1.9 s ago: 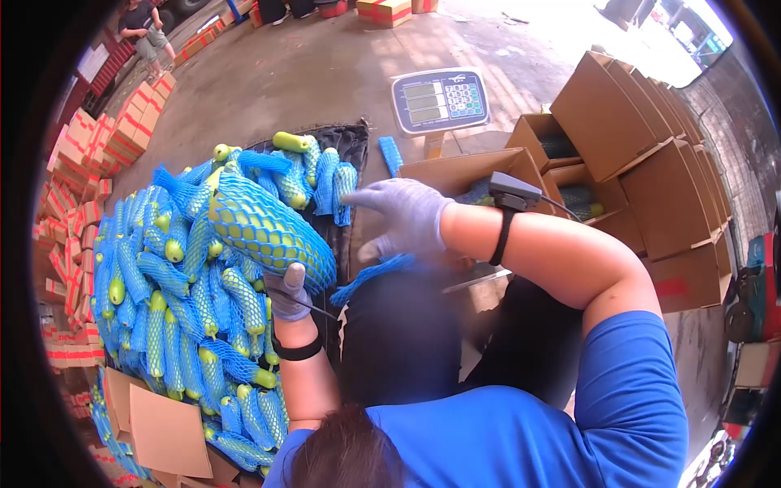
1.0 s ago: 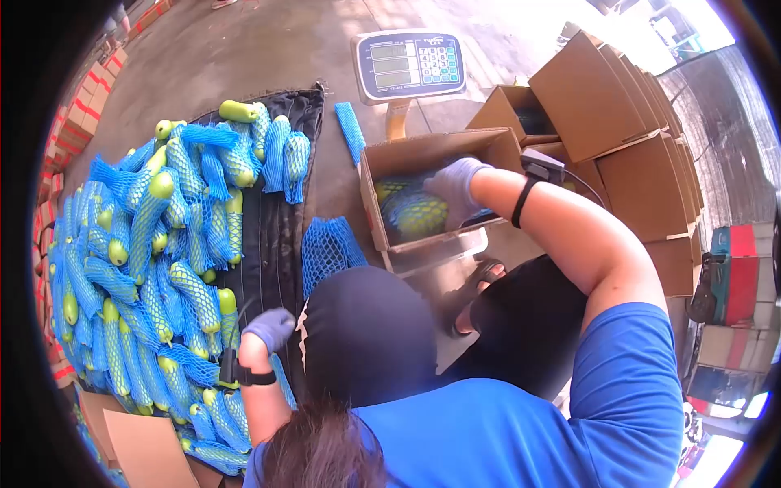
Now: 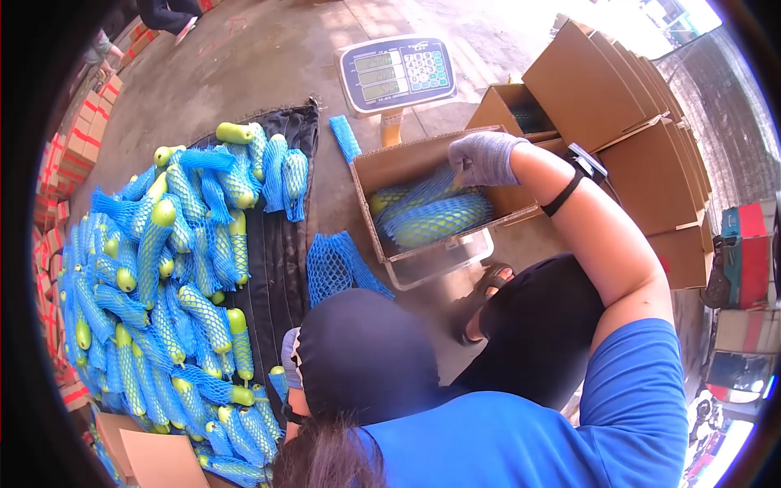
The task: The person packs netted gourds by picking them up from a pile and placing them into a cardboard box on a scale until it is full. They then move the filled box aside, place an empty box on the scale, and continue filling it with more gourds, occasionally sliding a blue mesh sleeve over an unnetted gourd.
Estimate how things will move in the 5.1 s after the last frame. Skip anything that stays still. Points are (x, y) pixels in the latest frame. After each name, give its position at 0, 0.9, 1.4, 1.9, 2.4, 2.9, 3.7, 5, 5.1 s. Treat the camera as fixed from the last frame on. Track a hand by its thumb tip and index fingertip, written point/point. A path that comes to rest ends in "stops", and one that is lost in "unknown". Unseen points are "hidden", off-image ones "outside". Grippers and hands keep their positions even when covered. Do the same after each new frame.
plump green gourd in blue net: (437, 220) (444, 218) (541, 170) (579, 105) (574, 75) (573, 78) hidden hidden hidden
open cardboard box with red tape: (433, 195) (440, 187) (520, 148) (562, 105) (560, 86) (548, 86) stops
open cardboard box with red tape: hidden hidden hidden hidden hidden hidden outside (368, 183) (426, 172)
left hand: (295, 332)/(304, 328) (376, 228)/(350, 232) (427, 87)/(400, 94) (533, 24)/(516, 36) (587, 48)/(549, 60) (543, 48)/(519, 58) outside (314, 398)/(304, 387) (288, 377)/(271, 367)
right hand: (461, 185)/(461, 170) (508, 185)/(515, 185) (619, 190)/(611, 183) (640, 148)/(623, 159) (570, 137)/(574, 144) (561, 176)/(566, 169) (564, 206)/(537, 173) (494, 184)/(482, 156) (532, 196)/(523, 178)

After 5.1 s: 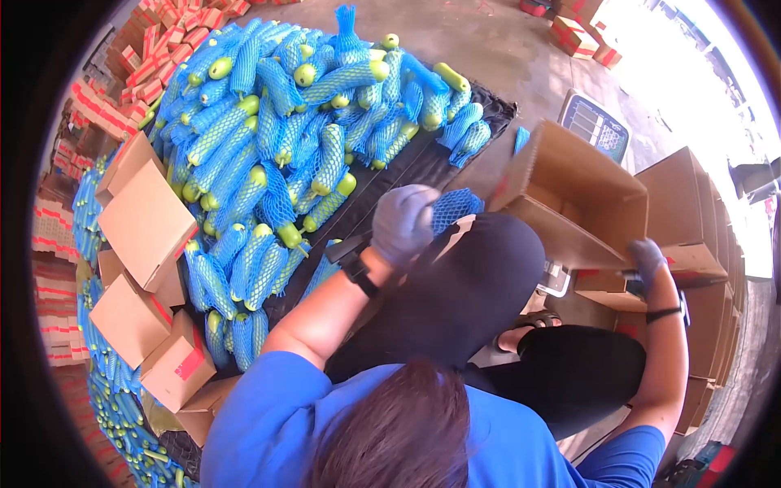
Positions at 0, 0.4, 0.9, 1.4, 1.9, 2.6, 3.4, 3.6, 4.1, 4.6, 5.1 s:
open cardboard box with red tape: (571, 201) (578, 244) (571, 246) (570, 256) (588, 215) (657, 219) (574, 215) (577, 216) (574, 217) (574, 218) (557, 227)
long green gourd in blue net: (345, 81) (345, 81) (356, 72) (360, 72) (488, 36) (610, 155) (566, 208) (568, 213) (581, 211) (599, 202) (646, 112)
left hand: (434, 211)/(437, 191) (303, 157)/(268, 150) (346, 93)/(341, 62) (365, 89)/(351, 67) (486, 19)/(500, 25) (611, 176)/(610, 157) (537, 196)/(528, 197) (543, 197)/(535, 204) (535, 196)/(521, 196) (546, 185)/(526, 179) (656, 140)/(659, 124)
right hand: (623, 262)/(625, 247) (635, 273)/(630, 272) (641, 248)/(649, 225) (578, 275)/(566, 239) (589, 242)/(584, 238) (640, 210)/(623, 150) (591, 227)/(588, 208) (583, 225)/(582, 203) (591, 222)/(587, 200) (608, 197)/(603, 184) (626, 117)/(630, 100)

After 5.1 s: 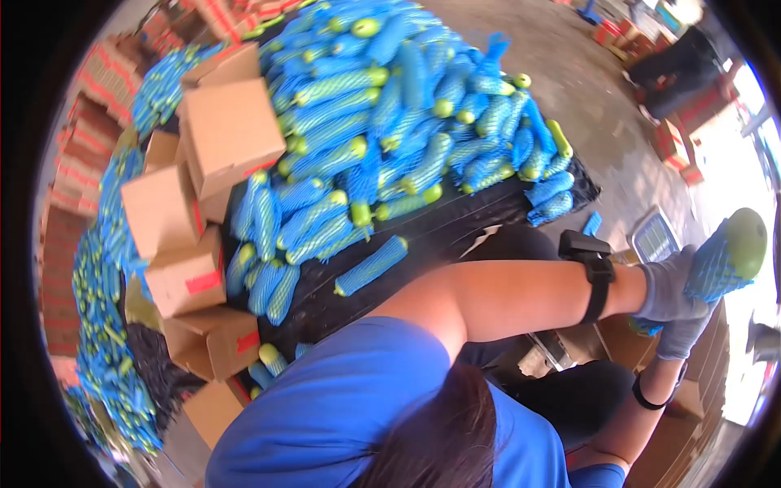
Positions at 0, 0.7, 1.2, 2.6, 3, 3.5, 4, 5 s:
long green gourd in blue net: (708, 271) (248, 289) (309, 342) (323, 323) (323, 323) (323, 323) hidden hidden
green gourd in blue net: (265, 220) (265, 220) (265, 220) (253, 204) (334, 209) (643, 271) (593, 301) hidden
green gourd in blue net: (311, 217) (311, 217) (311, 217) (311, 217) (311, 217) (323, 210) (303, 213) (615, 208)
left hand: (705, 302)/(712, 291) (257, 283)/(271, 274) (318, 333)/(311, 338) (270, 218)/(242, 213) (340, 220)/(361, 193) (338, 206)/(322, 200) (314, 226)/(297, 202) (626, 217)/(622, 198)
right hand: (694, 272)/(702, 257) (643, 260)/(659, 235) (594, 276)/(603, 245) (589, 304)/(586, 282) (528, 287)/(560, 209) (645, 314)/(660, 276) (601, 320)/(606, 302) (612, 271)/(634, 232)

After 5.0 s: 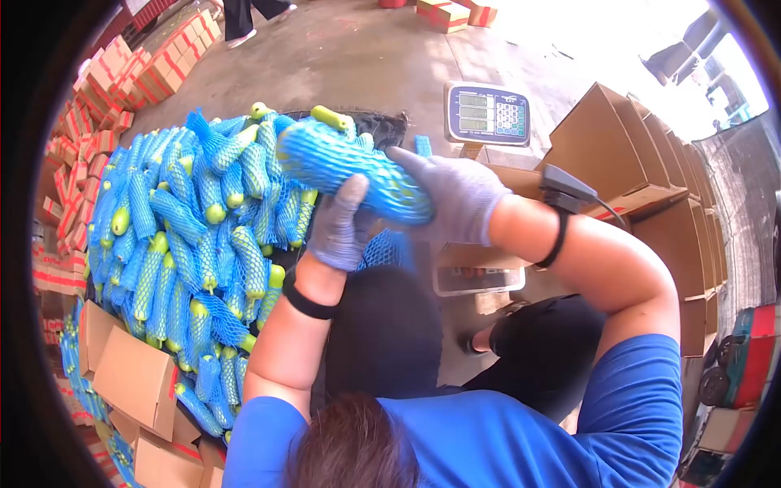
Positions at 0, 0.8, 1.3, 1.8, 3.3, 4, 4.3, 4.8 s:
green gourd in blue net: (354, 173) (493, 242) (472, 249) (449, 218) hidden hidden hidden hidden
green gourd in blue net: (250, 260) (248, 255) (245, 258) (239, 207) (474, 217) stops
stemmed green gourd in blue net: (198, 329) (198, 329) (198, 329) (198, 329) (198, 329) (198, 329) (191, 333) (186, 359)
left hand: (358, 182)/(362, 148) (264, 275)/(242, 270) (261, 277)/(243, 274) (276, 241)/(272, 218) (276, 286)/(261, 279) (214, 347)/(188, 335) (200, 329)/(187, 320) (199, 357)/(176, 351)
right hand: (419, 227)/(405, 164) (504, 253)/(491, 232) (493, 247)/(494, 225) (455, 196)/(452, 168) (493, 226)/(478, 192) (528, 257)/(509, 227) (529, 256)/(513, 232) (529, 255)/(513, 233)

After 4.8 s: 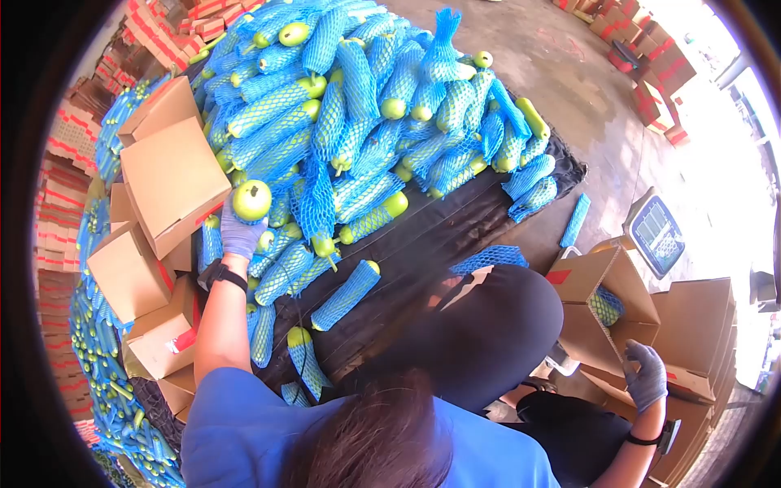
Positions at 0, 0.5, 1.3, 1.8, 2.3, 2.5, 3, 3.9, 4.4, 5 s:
open cardboard box with red tape: (604, 311) (604, 311) (604, 311) (586, 309) (596, 320) (593, 311) (600, 314) stops
stemmed green gourd in blue net: (250, 205) (338, 153) (651, 321) (586, 316) (599, 329) (597, 328) (631, 315) (459, 141) (436, 253) (428, 252)
left hand: (265, 214)/(247, 190) (260, 179)/(280, 73) (612, 274)/(589, 259) (555, 276)/(551, 275) (582, 285)/(575, 286) (569, 273)/(564, 269) (614, 276)/(588, 265) (482, 166)/(477, 135) (434, 276)/(418, 256) (371, 224)/(354, 212)
right hand: (627, 366)/(632, 343) (641, 363)/(654, 333) (655, 350)/(668, 311) (596, 346)/(597, 312) (658, 324)/(654, 315) (619, 345)/(627, 322) (655, 347)/(663, 321) (667, 322)/(682, 283) (629, 322)/(641, 293) (622, 359)/(632, 320)

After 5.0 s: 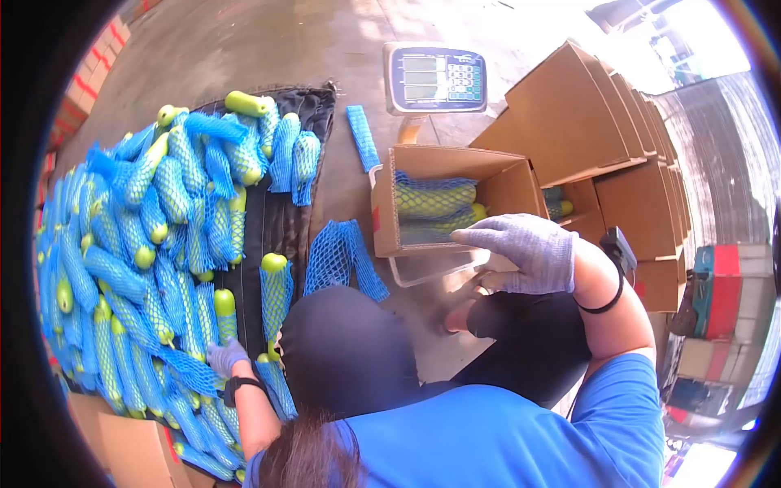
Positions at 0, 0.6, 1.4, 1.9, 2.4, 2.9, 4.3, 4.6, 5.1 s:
green gourd in blue net: (107, 352) (107, 352) (107, 352) (107, 352) (107, 352) (106, 355) (437, 197) (410, 222) (410, 234)
left hand: (227, 339)/(211, 345) (225, 355)/(208, 363) (246, 439)/(239, 445) (243, 434)/(238, 439) (125, 390)/(101, 396) (118, 386)/(102, 384) (395, 212)/(378, 229) (382, 214)/(375, 228) (392, 216)/(378, 243)
right hand: (490, 282)/(462, 231) (508, 267)/(470, 224) (509, 218)/(479, 187) (515, 231)/(498, 203) (500, 257)/(487, 227) (507, 248)/(496, 216) (463, 181)/(435, 177) (443, 239)/(418, 206) (445, 245)/(417, 211)

